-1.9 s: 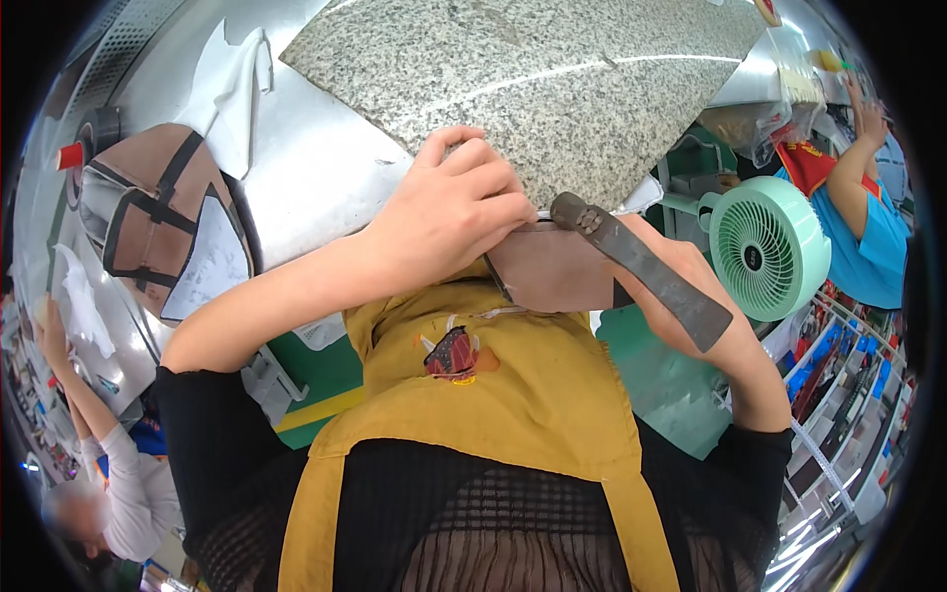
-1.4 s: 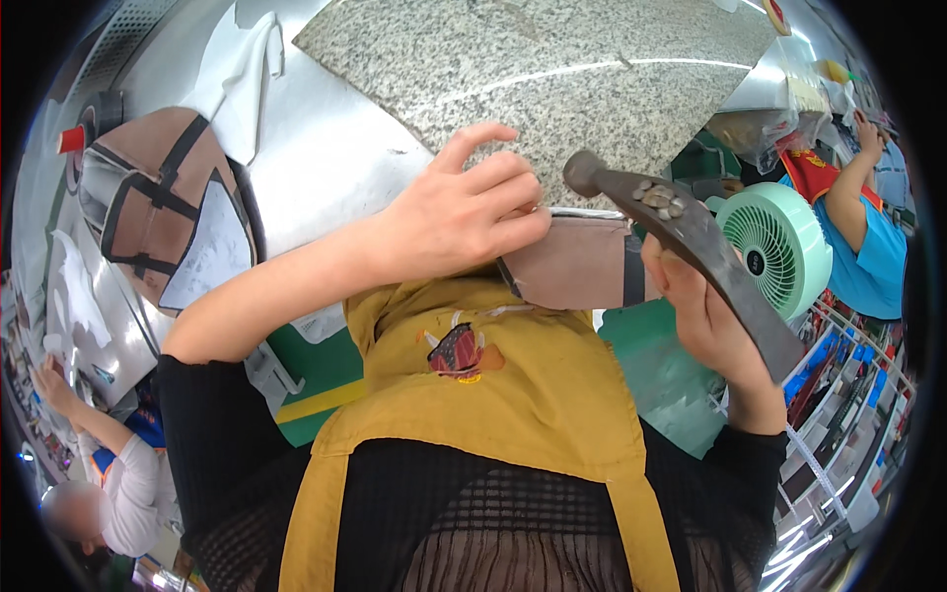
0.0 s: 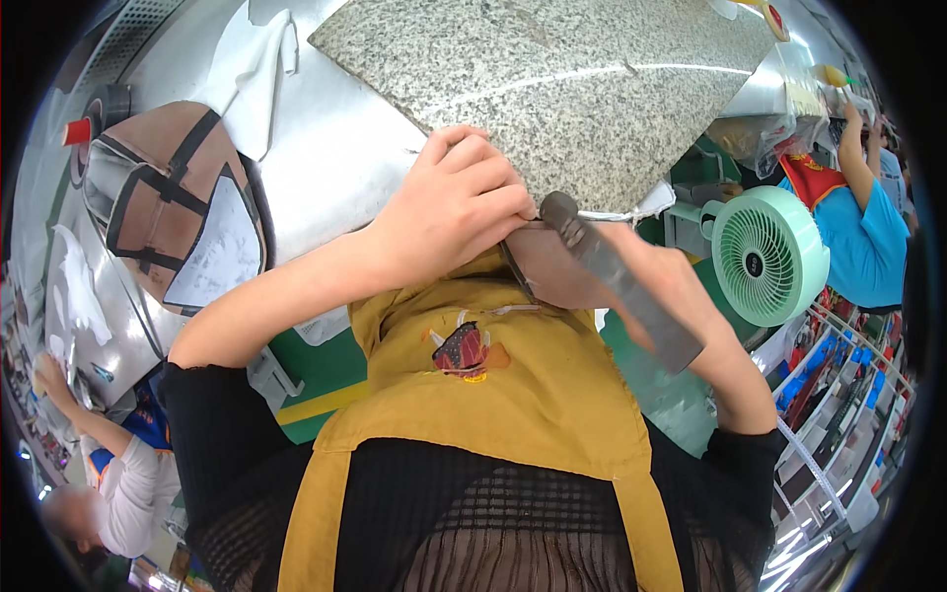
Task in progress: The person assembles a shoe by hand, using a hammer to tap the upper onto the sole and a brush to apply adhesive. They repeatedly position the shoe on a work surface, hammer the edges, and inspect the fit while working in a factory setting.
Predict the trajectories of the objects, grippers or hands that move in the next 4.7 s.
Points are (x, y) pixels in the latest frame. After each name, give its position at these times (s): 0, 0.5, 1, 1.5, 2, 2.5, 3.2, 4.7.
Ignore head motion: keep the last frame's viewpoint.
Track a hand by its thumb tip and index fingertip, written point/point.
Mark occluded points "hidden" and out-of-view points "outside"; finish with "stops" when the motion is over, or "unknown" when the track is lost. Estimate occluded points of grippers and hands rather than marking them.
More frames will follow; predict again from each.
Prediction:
metal cobbler's hammer: (604, 263) (635, 242) (652, 270) (659, 279) (664, 273) (618, 292) (599, 292) (673, 266)
brown shoe upper with black strips: (559, 272) (564, 265) (575, 280) (574, 285) (575, 278) (557, 283) (550, 285) (574, 282)
left hand: (509, 216)/(520, 209) (514, 213)/(520, 206) (563, 232)/(568, 225) (540, 241)/(568, 233) (533, 238)/(561, 232) (522, 240)/(546, 231) (514, 241)/(535, 234) (536, 248)/(565, 236)
right hand: (603, 291)/(589, 236) (610, 269)/(597, 227) (640, 282)/(633, 261) (636, 310)/(628, 257) (636, 297)/(628, 253) (617, 313)/(609, 266) (603, 309)/(597, 259) (642, 300)/(635, 246)

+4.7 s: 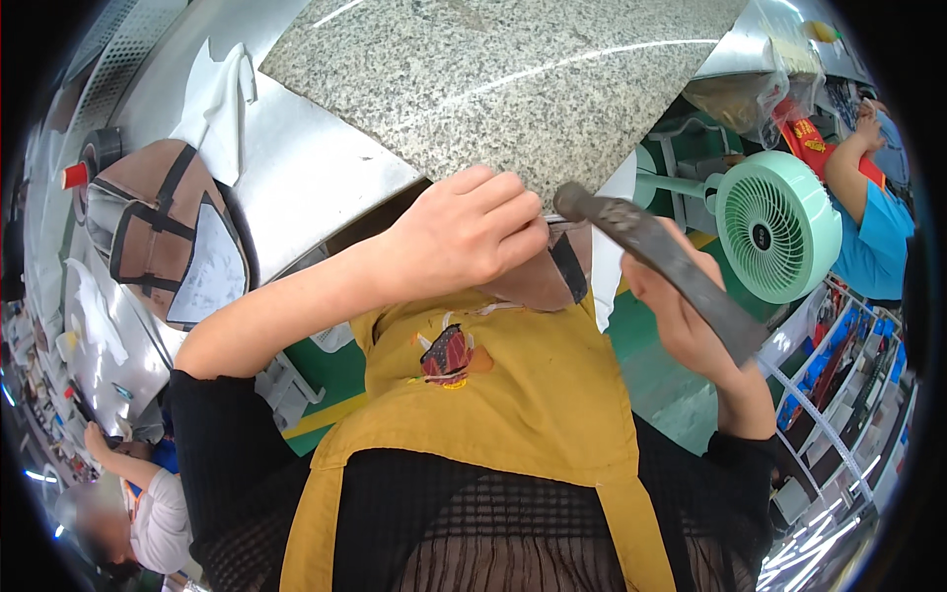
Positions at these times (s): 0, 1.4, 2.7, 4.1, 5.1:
metal cobbler's hammer: (651, 244) (621, 249) (646, 247) (595, 279) (507, 266)
brown shoe upper with black strips: (547, 271) (531, 277) (542, 268) (529, 274) (575, 226)
left hand: (505, 239)/(532, 223) (482, 237)/(510, 226) (527, 223)/(537, 208) (490, 238)/(517, 221) (467, 218)/(485, 209)
right hand: (621, 285)/(605, 226) (603, 290)/(591, 242) (637, 270)/(623, 238) (590, 292)/(588, 249) (519, 286)/(549, 267)

